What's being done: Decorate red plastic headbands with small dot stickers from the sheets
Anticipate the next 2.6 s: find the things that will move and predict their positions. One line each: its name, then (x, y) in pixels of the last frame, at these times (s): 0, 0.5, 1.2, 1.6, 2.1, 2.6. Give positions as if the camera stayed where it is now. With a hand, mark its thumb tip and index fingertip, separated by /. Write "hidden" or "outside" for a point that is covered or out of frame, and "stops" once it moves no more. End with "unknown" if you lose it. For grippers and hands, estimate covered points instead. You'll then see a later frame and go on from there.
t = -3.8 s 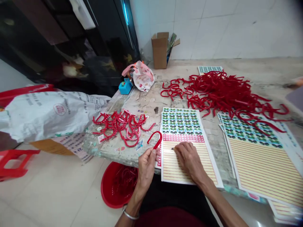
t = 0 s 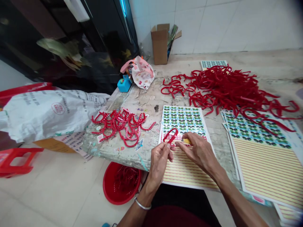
red plastic headband: (176, 131) (174, 130) (177, 133) (178, 134) (181, 135) (183, 137)
thin dot sticker strip: (186, 141) (182, 140) (185, 147) (186, 148) (190, 150) (189, 149)
left hand: (170, 144)/(175, 149) (168, 144)/(173, 149) (170, 146)/(175, 152) (172, 147)/(175, 155) (175, 149)/(179, 156) (177, 151)/(180, 157)
right hand: (179, 143)/(184, 141) (182, 144)/(181, 140) (179, 148)/(178, 151) (179, 149)/(179, 154) (180, 151)/(181, 156) (181, 153)/(182, 158)

